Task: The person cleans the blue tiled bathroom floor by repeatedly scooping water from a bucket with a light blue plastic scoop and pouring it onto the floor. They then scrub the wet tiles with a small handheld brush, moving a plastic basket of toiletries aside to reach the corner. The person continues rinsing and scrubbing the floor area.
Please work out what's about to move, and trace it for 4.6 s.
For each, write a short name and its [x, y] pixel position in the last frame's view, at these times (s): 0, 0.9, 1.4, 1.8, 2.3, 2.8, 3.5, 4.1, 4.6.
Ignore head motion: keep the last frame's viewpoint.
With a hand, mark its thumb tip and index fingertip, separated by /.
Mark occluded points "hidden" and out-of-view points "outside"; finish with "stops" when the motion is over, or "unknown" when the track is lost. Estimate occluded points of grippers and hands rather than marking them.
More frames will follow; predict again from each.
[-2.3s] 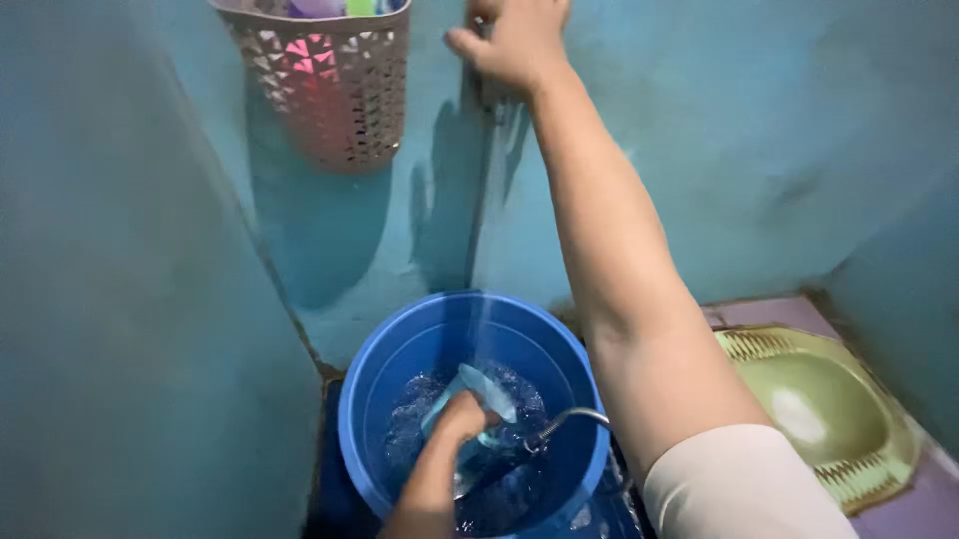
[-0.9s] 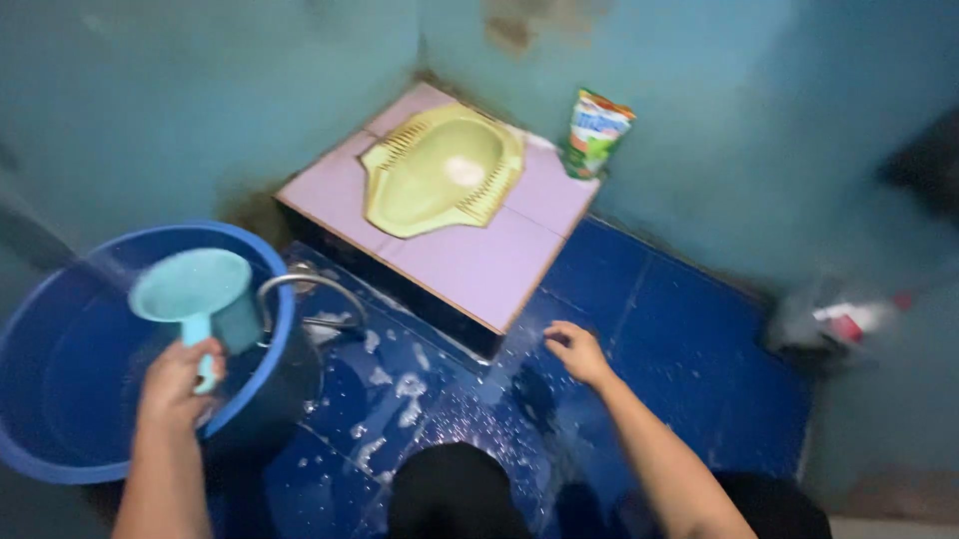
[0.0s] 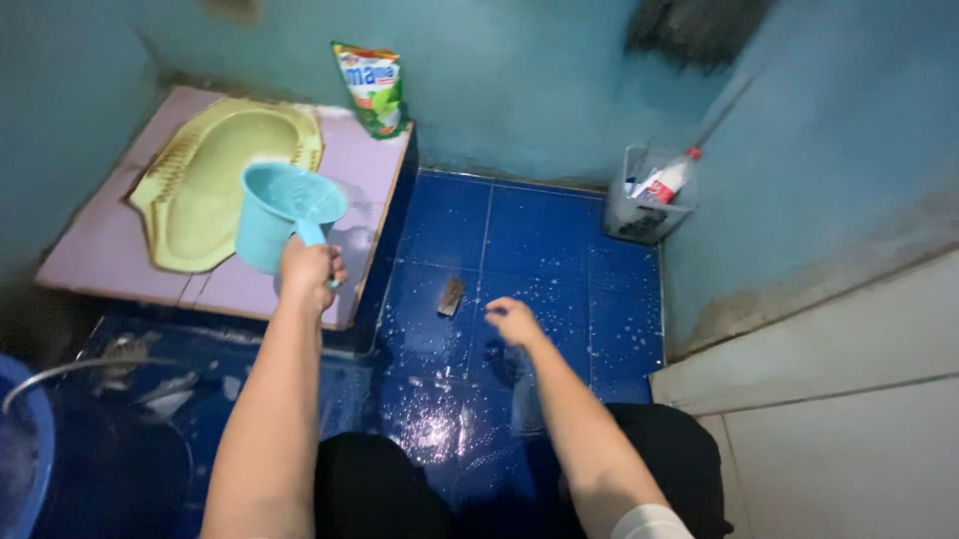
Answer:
light blue plastic scoop: [288, 214] [342, 220] [354, 182] [396, 127] [421, 101] [248, 192] outside outside [56, 449]
left hand: [337, 251]/[331, 243] [384, 253]/[367, 242] [397, 223]/[380, 211] [437, 193]/[433, 188] [446, 192]/[446, 172] [280, 238]/[279, 246] outside [51, 522]/[55, 525] [90, 476]/[98, 485]
right hand: [488, 316]/[486, 308] [474, 306]/[474, 298] [449, 273]/[450, 266] [468, 258]/[468, 254] [472, 260]/[472, 256] [474, 283]/[474, 278] [414, 300]/[411, 295] [410, 316]/[410, 313] [424, 324]/[426, 320]

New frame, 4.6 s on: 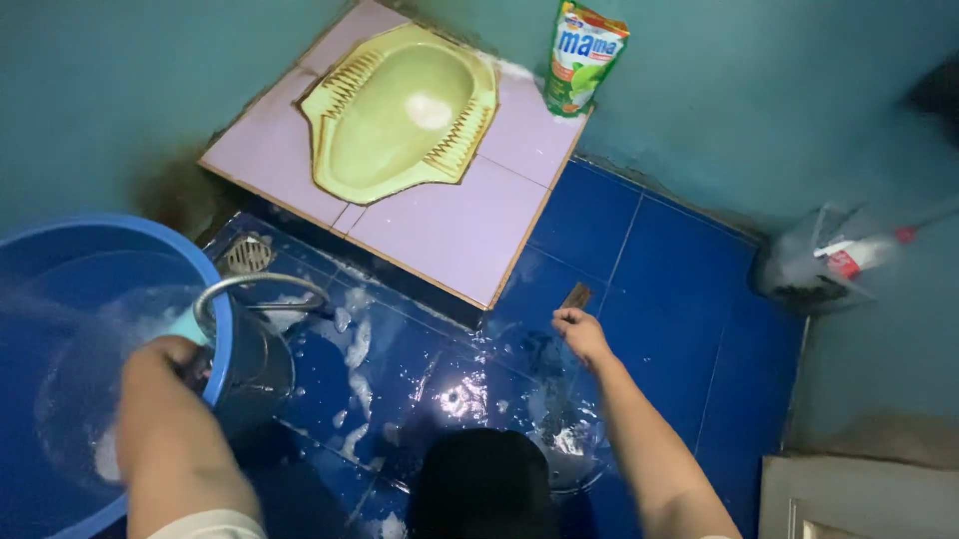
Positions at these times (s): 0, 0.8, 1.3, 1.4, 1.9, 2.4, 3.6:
light blue plastic scoop: [187, 326] [129, 302] [268, 227] [330, 228] [416, 154] [390, 241] [539, 151]
left hand: [209, 362]/[214, 373] [139, 329]/[131, 339] [305, 277]/[287, 262] [360, 267]/[352, 262] [455, 178]/[454, 176] [411, 261]/[409, 261] [561, 211]/[552, 210]
right hand: [553, 321]/[553, 317] [617, 332]/[617, 326] [647, 312]/[645, 306] [644, 313]/[641, 304] [637, 321]/[638, 314] [620, 329]/[621, 324] [626, 329]/[626, 321]

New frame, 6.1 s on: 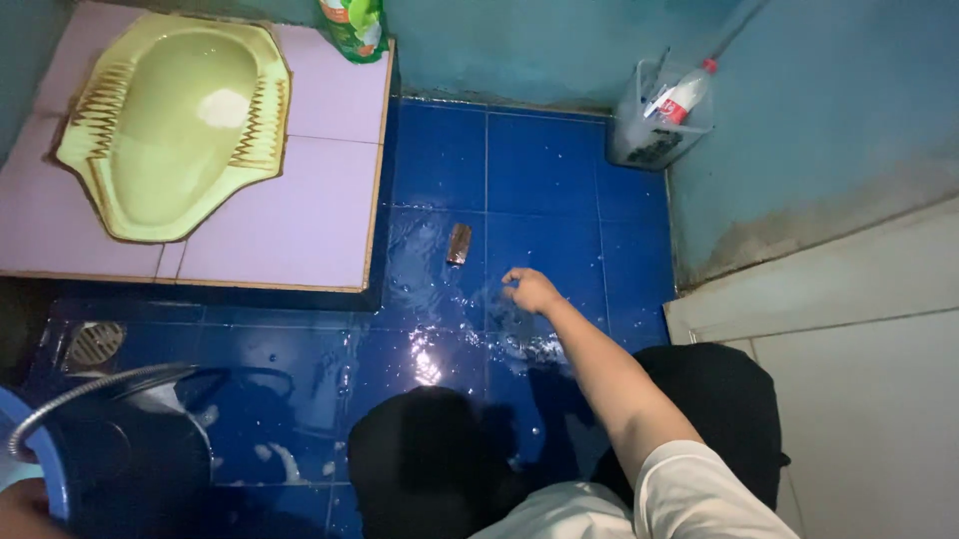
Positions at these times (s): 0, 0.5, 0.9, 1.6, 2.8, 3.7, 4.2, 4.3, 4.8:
light blue plastic scoop: hidden hidden hidden [395, 185] [436, 200] [444, 185] stops
small brown scrub brush: [458, 243] [458, 243] [458, 243] [458, 243] [635, 238] [598, 198] [653, 238] [590, 220] [641, 235]
right hand: [504, 290]/[504, 282] [499, 291]/[498, 284] [506, 290]/[505, 281] [478, 257]/[484, 238] [622, 254]/[627, 253] [603, 219]/[603, 206] [633, 251]/[646, 237] [617, 241]/[617, 219] [628, 251]/[633, 236]

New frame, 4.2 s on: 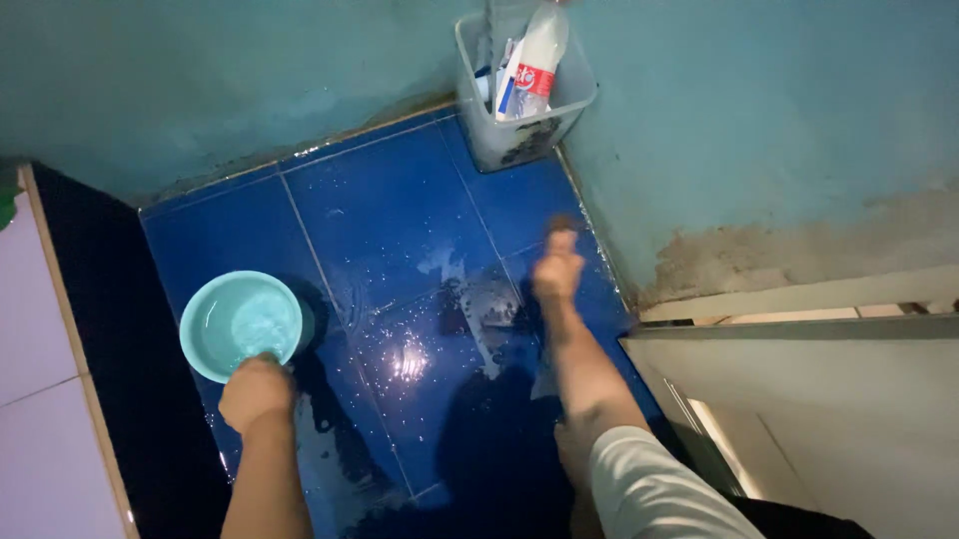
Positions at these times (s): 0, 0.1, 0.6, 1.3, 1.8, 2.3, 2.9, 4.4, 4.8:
light blue plastic scoop: [244, 326] [247, 325] [246, 325] [249, 322] [244, 324] [256, 350] [220, 266] outside outside
small brown scrub brush: [560, 234] [476, 246] [547, 230] [461, 132] [384, 220] [408, 337] [488, 314] [520, 283] [526, 286]
clear plastic basket of toiletries: [521, 93] [521, 93] [521, 93] [522, 80] [438, 127] [356, 191] stops
left hand: [267, 359]/[273, 374] [267, 357]/[270, 375] [264, 362]/[267, 375] [266, 356]/[268, 374] [269, 374]/[266, 361] [317, 395]/[310, 395] [301, 308]/[308, 327] [351, 111]/[332, 101] [372, 144]/[355, 91]
right hand: [544, 260]/[552, 236] [518, 259]/[507, 235] [538, 259]/[536, 236] [476, 163]/[479, 121] [417, 235]/[394, 201] [443, 330]/[408, 306] [498, 329]/[481, 295] [519, 302]/[504, 273] [528, 304]/[511, 277]

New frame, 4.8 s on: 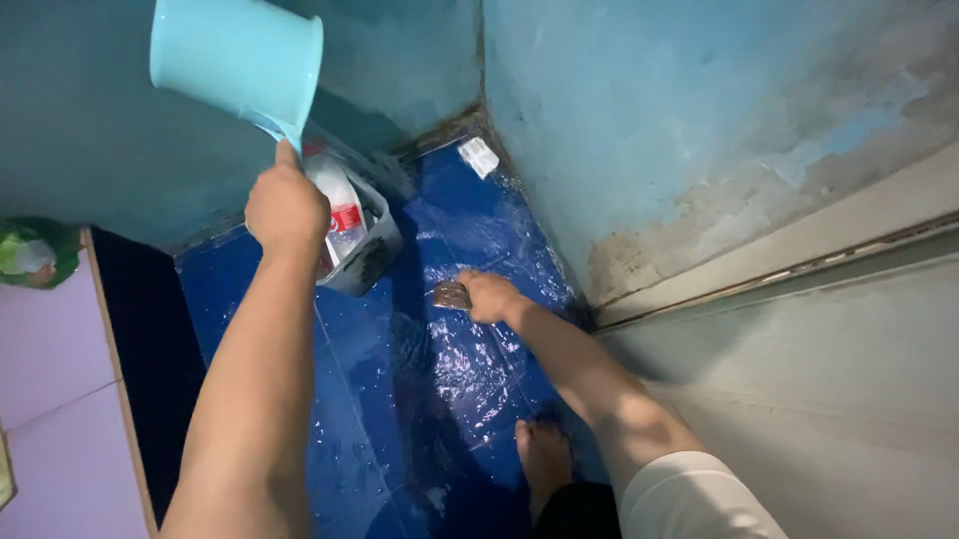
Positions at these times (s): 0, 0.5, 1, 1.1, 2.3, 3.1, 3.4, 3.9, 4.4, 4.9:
light blue plastic scoop: [237, 60] [186, 309] [253, 307] [252, 306] [237, 267] stops
small brown scrub brush: [453, 295] [468, 306] [470, 266] [472, 264] [472, 264] [472, 264] [472, 264] [472, 264] [484, 271] [446, 226]
clear plastic basket of toiletries: [351, 228] [351, 228] [351, 228] [351, 228] [351, 228] [351, 228] [351, 228] [351, 228] [351, 228] [331, 231]
small white and green sachet: [478, 156] [478, 156] [478, 156] [478, 156] [371, 191] [309, 229] stops
left hand: [299, 191]/[286, 153] [278, 333]/[267, 337] [310, 360]/[307, 358] [309, 361]/[305, 357] [376, 219]/[378, 226] [330, 266]/[312, 252] [330, 263]/[314, 252] [327, 267]/[313, 251] [316, 263]/[298, 246] [314, 276]/[287, 250]
right hand: [476, 313]/[462, 290] [481, 298]/[482, 298] [466, 264]/[482, 251] [465, 238]/[478, 227] [388, 209]/[386, 201] [518, 218]/[522, 216] [518, 215]/[524, 221] [385, 201]/[379, 198] [497, 289]/[484, 267] [469, 209]/[470, 196]

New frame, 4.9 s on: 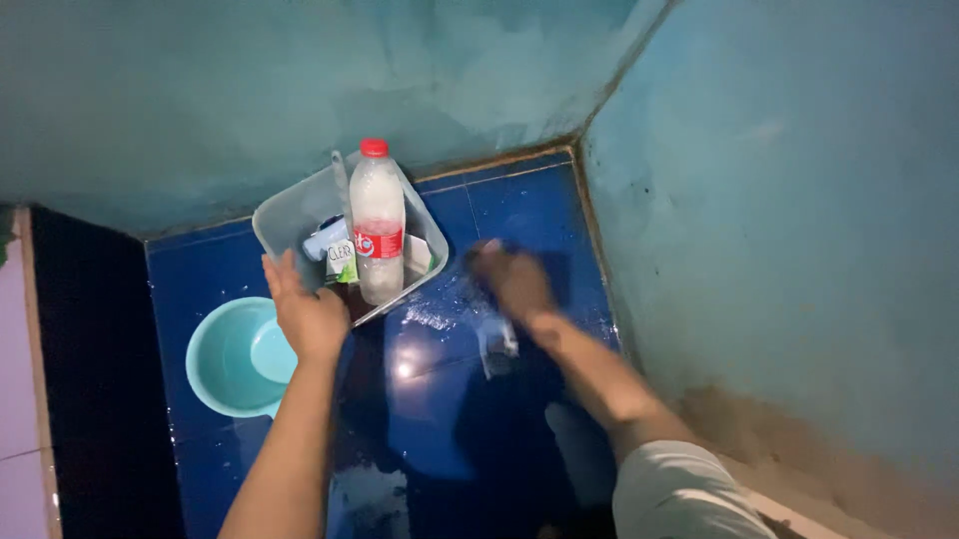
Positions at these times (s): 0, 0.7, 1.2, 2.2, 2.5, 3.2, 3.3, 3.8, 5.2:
small brown scrub brush: [485, 262] [497, 199] [545, 178] [510, 188] [500, 212] [566, 243] [585, 281] [562, 234] [473, 214]
left hand: [318, 296]/[292, 254] [325, 309]/[313, 277] [328, 312]/[315, 284] [327, 308]/[316, 276] [322, 314]/[303, 278] [318, 310]/[286, 268] [321, 309]/[289, 269] [321, 308]/[291, 271] [299, 307]/[270, 280]
right hand: [516, 248]/[521, 231] [505, 220]/[487, 201] [537, 203]/[532, 183] [499, 212]/[499, 192] [513, 232]/[514, 219] [567, 276]/[562, 241] [580, 312]/[577, 274] [564, 270]/[559, 231] [494, 233]/[474, 212]

